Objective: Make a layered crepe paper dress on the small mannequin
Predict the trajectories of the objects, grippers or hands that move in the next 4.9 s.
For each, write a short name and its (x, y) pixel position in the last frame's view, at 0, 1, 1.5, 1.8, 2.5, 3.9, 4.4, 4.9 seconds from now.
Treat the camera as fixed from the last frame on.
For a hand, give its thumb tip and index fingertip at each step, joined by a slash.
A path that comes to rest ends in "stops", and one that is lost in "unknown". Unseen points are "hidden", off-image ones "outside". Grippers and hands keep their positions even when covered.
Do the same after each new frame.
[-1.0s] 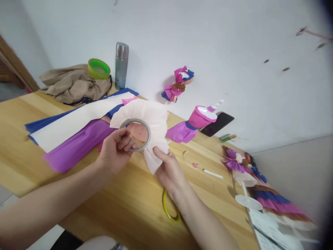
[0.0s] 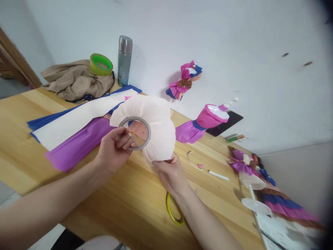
pleated cream crepe paper ruffle: (155, 119) (157, 195) (150, 198) (149, 206) (143, 209) stops
thin white tape roll: (134, 133) (138, 167) (139, 166) (141, 169) (139, 170) (139, 170) hidden hidden
small mannequin in pink and purple dress: (199, 125) (199, 125) (199, 125) (199, 125) (213, 103) (165, 129) (157, 126) (157, 125)
left hand: (126, 129)/(126, 131) (147, 158)/(145, 158) (145, 162)/(146, 159) (150, 159)/(153, 152) (142, 142)/(143, 142) (149, 146)/(150, 151) (148, 147)/(135, 162) (146, 148)/(131, 166)
right hand: (152, 160)/(155, 151) (197, 164)/(195, 174) (197, 163)/(195, 170) (185, 154)/(182, 154) (179, 145)/(175, 141) (156, 170)/(151, 166) (147, 182)/(142, 178) (149, 181)/(143, 180)

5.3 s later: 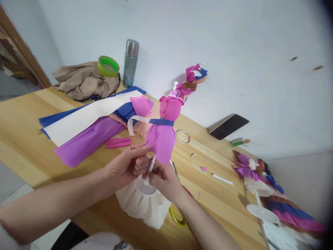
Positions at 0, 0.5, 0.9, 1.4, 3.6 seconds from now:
small mannequin in pink and purple dress: (164, 125) (160, 125) (164, 125) (176, 122) (149, 129)
left hand: (154, 148)/(137, 166) (151, 147)/(135, 165) (150, 145)/(137, 166) (147, 148)/(149, 154) (134, 143)/(133, 144)
right hand: (149, 177)/(145, 179) (148, 178)/(144, 179) (147, 180)/(140, 177) (155, 172)/(152, 169) (160, 158)/(154, 148)

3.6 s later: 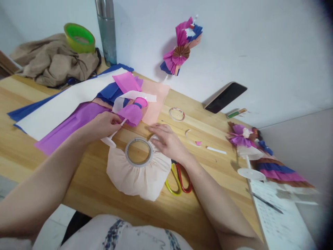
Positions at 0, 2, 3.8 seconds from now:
pleated cream crepe paper ruffle: (140, 179) (142, 182) (129, 191)
thin white tape roll: (139, 151) (140, 154) (133, 160)
left hand: (122, 128)/(122, 129) (132, 130)/(131, 137) (139, 144)/(144, 144)
right hand: (152, 140)/(145, 130) (163, 138)/(160, 140) (157, 153)/(157, 152)

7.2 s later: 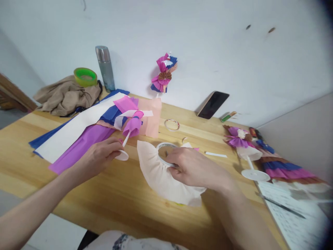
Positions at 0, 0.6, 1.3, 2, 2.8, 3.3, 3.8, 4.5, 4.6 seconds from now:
pleated cream crepe paper ruffle: (162, 179) (163, 177) (159, 170) (181, 191) (188, 181) (192, 175) (178, 186) (167, 192) (166, 191)
thin white tape roll: (167, 153) (166, 152) (164, 148) (188, 159) (197, 154) (199, 149) (182, 160) (171, 165) (172, 164)
small mannequin in pink and purple dress: (135, 122) (141, 124) (145, 126) (147, 129) (147, 132) (145, 137) stops
left hand: (120, 152)/(124, 154) (135, 149)/(146, 143) (142, 160)/(155, 158) (153, 150)/(163, 145) (153, 172)/(155, 178) (144, 164)/(149, 164) (134, 165)/(132, 173) (142, 168)/(138, 174) (140, 168)/(139, 174)
right hand: (178, 168)/(180, 171) (176, 167)/(179, 174) (164, 163)/(166, 166) (202, 177)/(206, 188) (205, 169)/(207, 178) (204, 160)/(208, 169) (192, 170)/(190, 176) (178, 176)/(179, 185) (178, 175)/(180, 184)

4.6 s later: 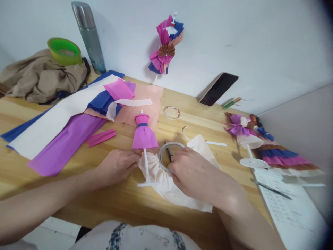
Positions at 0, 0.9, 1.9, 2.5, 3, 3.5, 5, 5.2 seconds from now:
pleated cream crepe paper ruffle: (165, 185) (153, 177) (148, 174) (143, 170) (150, 176) (150, 176) (150, 169) (150, 169)
thin white tape roll: (171, 157) (168, 155) (164, 151) (165, 149) (165, 149) (165, 149) (167, 146) (167, 145)
left hand: (137, 162)/(136, 167) (139, 158)/(134, 158) (132, 185)/(135, 185) (139, 188)/(136, 194) (132, 161)/(137, 168) (132, 160)/(134, 165) (131, 153)/(130, 158) (135, 155)/(132, 160)
right hand: (178, 169)/(180, 178) (169, 168)/(166, 173) (161, 164)/(159, 168) (155, 160)/(157, 164) (157, 162)/(159, 165) (156, 161)/(158, 163) (155, 154)/(160, 160) (155, 153)/(160, 159)

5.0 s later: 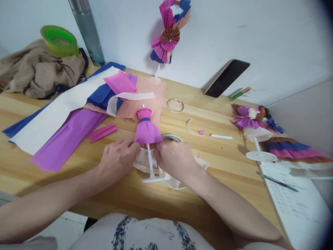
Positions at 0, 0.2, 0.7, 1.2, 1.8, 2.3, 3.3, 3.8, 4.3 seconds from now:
pleated cream crepe paper ruffle: (153, 162) (154, 163) (153, 158) (153, 157) (153, 153) (153, 153) (153, 154) (153, 156) (156, 159)
thin white tape roll: (171, 140) (170, 139) (170, 137) (169, 136) (169, 133) stops
left hand: (134, 147)/(133, 152) (138, 149)/(135, 154) (138, 145)/(135, 150) (137, 147)/(135, 151) (133, 146)/(138, 142) (134, 146)/(134, 139) (136, 147)/(139, 149) (136, 147)/(138, 147) (134, 145)/(132, 151)
right hand: (158, 148)/(163, 154) (158, 146)/(163, 153) (157, 143)/(161, 150) (158, 141)/(162, 149) (159, 139)/(163, 146) (160, 138)/(164, 145) (160, 140)/(163, 146) (158, 140)/(163, 147) (151, 142)/(164, 149)

